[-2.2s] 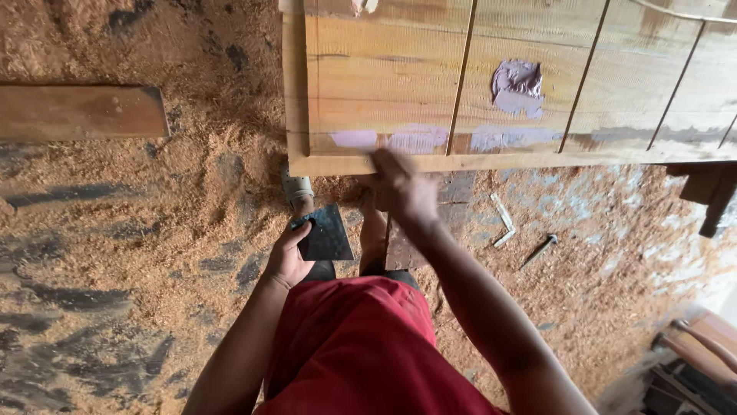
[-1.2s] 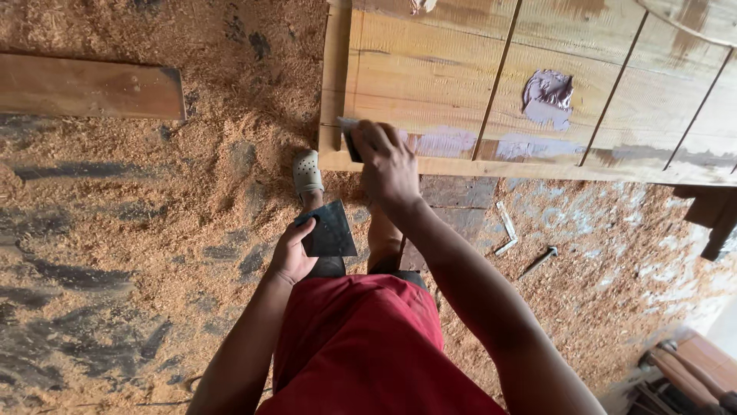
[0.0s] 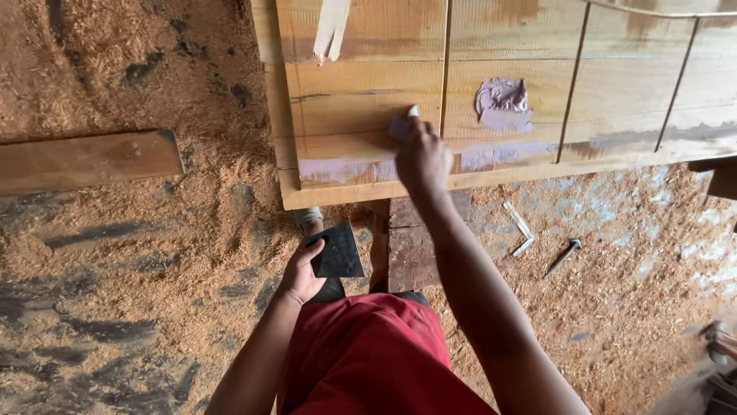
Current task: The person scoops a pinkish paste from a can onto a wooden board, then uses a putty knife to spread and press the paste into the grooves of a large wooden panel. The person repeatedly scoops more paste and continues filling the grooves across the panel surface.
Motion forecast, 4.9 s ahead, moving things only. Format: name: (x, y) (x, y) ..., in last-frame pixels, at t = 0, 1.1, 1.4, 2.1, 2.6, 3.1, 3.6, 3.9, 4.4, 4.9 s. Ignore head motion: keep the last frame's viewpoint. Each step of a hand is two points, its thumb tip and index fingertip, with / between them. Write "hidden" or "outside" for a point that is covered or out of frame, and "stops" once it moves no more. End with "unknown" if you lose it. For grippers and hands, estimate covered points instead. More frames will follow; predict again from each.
square metal putty scraper: (336, 251) (313, 240) (317, 242) (338, 204) (287, 136) (218, 29) (203, 25) (205, 15) outside outside
square metal putty scraper: (404, 123) (412, 128) (385, 120) (400, 228) (293, 167) (342, 114) (296, 118) (311, 71) outside (329, 123)
left hand: (317, 243)/(324, 226) (303, 228)/(311, 218) (307, 230)/(318, 221) (328, 201)/(324, 194) (285, 130)/(292, 133) (214, 19)/(228, 23) (204, 10)/(216, 17) (200, 3)/(218, 11) outside outside
right hand: (416, 137)/(413, 115) (426, 131)/(410, 121) (396, 136)/(391, 137) (394, 242)/(398, 219) (310, 189)/(304, 161) (339, 133)/(346, 117) (296, 145)/(305, 123) (310, 93)/(318, 70) (322, 18)/outside (329, 137)/(331, 121)

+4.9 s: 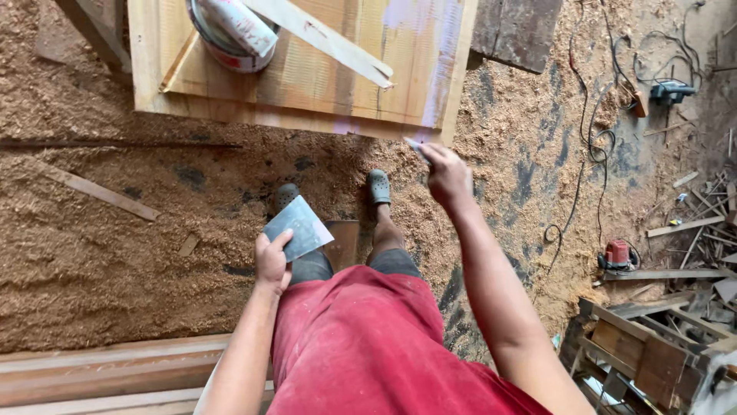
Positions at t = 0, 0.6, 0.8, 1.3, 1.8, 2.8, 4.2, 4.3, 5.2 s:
square metal putty scraper: (299, 228) (301, 221) (294, 202) (250, 191) (373, 224) (429, 192) (482, 129) (485, 125) (453, 187)
square metal putty scraper: (417, 149) (411, 148) (407, 163) (411, 114) (393, 136) (439, 75) outside outside (397, 120)
left hand: (289, 230)/(289, 222) (292, 220)/(293, 212) (279, 204)/(284, 198) (239, 198)/(249, 191) (365, 233)/(361, 224) (426, 202)/(422, 193) (479, 138)/(471, 132) (480, 137)/(471, 131) (454, 200)/(419, 206)
right hand: (430, 154)/(415, 146) (422, 150)/(409, 142) (418, 162)/(404, 161) (415, 118)/(402, 107) (406, 133)/(388, 137) (435, 69)/(417, 78) outside outside (410, 111)/(390, 121)

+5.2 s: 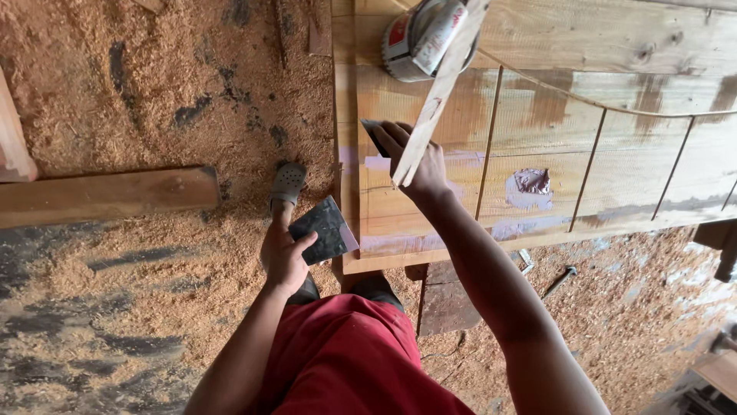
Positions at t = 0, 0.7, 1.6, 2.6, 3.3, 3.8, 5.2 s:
square metal putty scraper: (324, 232) (317, 236) (307, 195) (265, 60) (275, 37) (277, 37) (237, 39)
square metal putty scraper: (378, 136) (407, 139) (377, 153) (405, 90) (390, 57) (390, 49) outside
left hand: (311, 238)/(290, 206) (308, 240)/(284, 206) (298, 198)/(304, 191) (255, 50)/(260, 55) (261, 30)/(271, 34) (265, 27)/(271, 33) (228, 29)/(234, 32)
right hand: (389, 145)/(374, 129) (412, 146)/(399, 131) (396, 168)/(382, 150) (405, 93)/(404, 80) (384, 69)/(394, 51) (379, 64)/(393, 47) outside

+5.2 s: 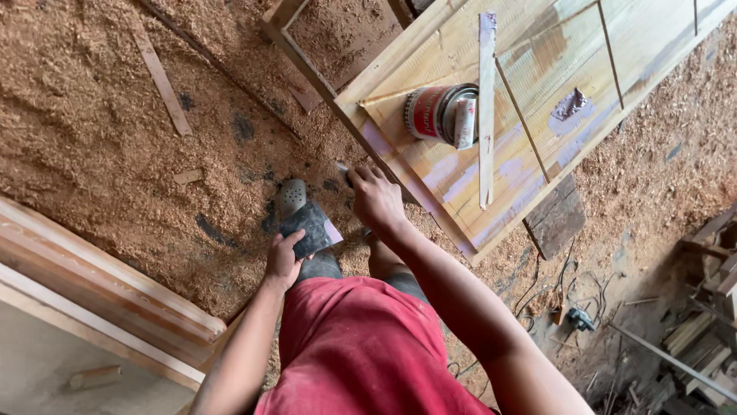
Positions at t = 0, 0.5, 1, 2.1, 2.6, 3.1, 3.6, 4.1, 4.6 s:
square metal putty scraper: (310, 231) (309, 222) (307, 223) (410, 233) (460, 266) (454, 241) (462, 244) (466, 244) (499, 247)
square metal putty scraper: (347, 173) (385, 138) (391, 118) (448, 266) (492, 282) (527, 229) (513, 196) (517, 164) (526, 161)
left hand: (302, 230)/(304, 227) (300, 223)/(302, 218) (298, 225)/(300, 219) (404, 231)/(412, 231) (460, 266)/(466, 265) (451, 244)/(449, 240) (458, 247)/(458, 241) (465, 247)/(463, 242) (502, 253)/(497, 247)
right hand: (365, 172)/(352, 156) (388, 151)/(379, 137) (392, 138)/(393, 118) (447, 272)/(453, 253) (507, 292)/(502, 276) (536, 233)/(521, 229) (519, 197)/(508, 190) (531, 166)/(515, 165) (535, 157)/(523, 157)

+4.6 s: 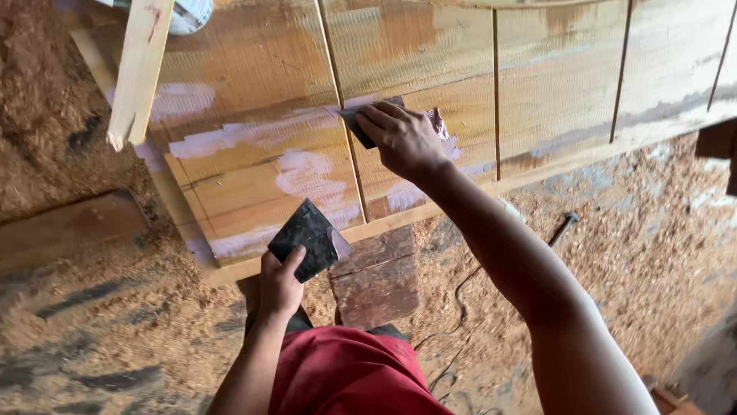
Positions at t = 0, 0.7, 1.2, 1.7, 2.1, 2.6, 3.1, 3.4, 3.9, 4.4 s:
square metal putty scraper: (307, 241) (355, 249) (371, 252) (386, 247) (388, 246) (383, 249) (362, 247) (370, 248) (354, 252) (344, 246)
square metal putty scraper: (364, 122) (432, 140) (461, 124) (478, 122) (479, 113) (371, 107) (427, 137) (405, 140) (386, 163) (398, 117)
left hand: (303, 249)/(307, 242) (347, 258)/(351, 248) (363, 259)/(365, 247) (379, 254)/(384, 250) (382, 254)/(387, 245) (374, 256)/(379, 248) (355, 255)/(358, 247) (360, 255)/(360, 241) (345, 259)/(342, 251) (335, 255)/(338, 249)
right hand: (378, 120)/(361, 113) (438, 129)/(426, 126) (471, 127)/(456, 120) (486, 121)/(469, 115) (480, 120)/(469, 116) (388, 129)/(381, 119) (433, 140)/(416, 134) (424, 148)/(410, 132) (394, 166)/(382, 162) (400, 117)/(406, 100)

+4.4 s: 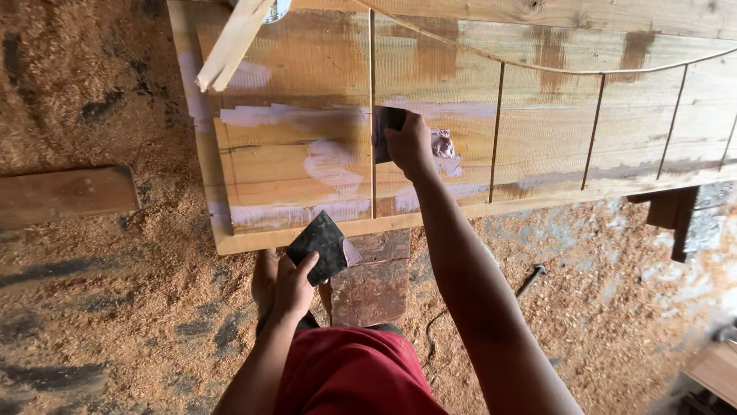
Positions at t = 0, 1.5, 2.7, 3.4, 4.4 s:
square metal putty scraper: (324, 249) (304, 250) (393, 328) (361, 308) (402, 295)
square metal putty scraper: (388, 131) (353, 128) (427, 210) (393, 246) (465, 317)
left hand: (314, 256)/(317, 253) (291, 254)/(295, 245) (385, 335)/(385, 307) (356, 316)/(355, 300) (392, 300)/(393, 287)
right hand: (390, 130)/(396, 119) (362, 129)/(348, 124) (434, 216)/(418, 208) (409, 243)/(390, 244) (476, 328)/(472, 316)

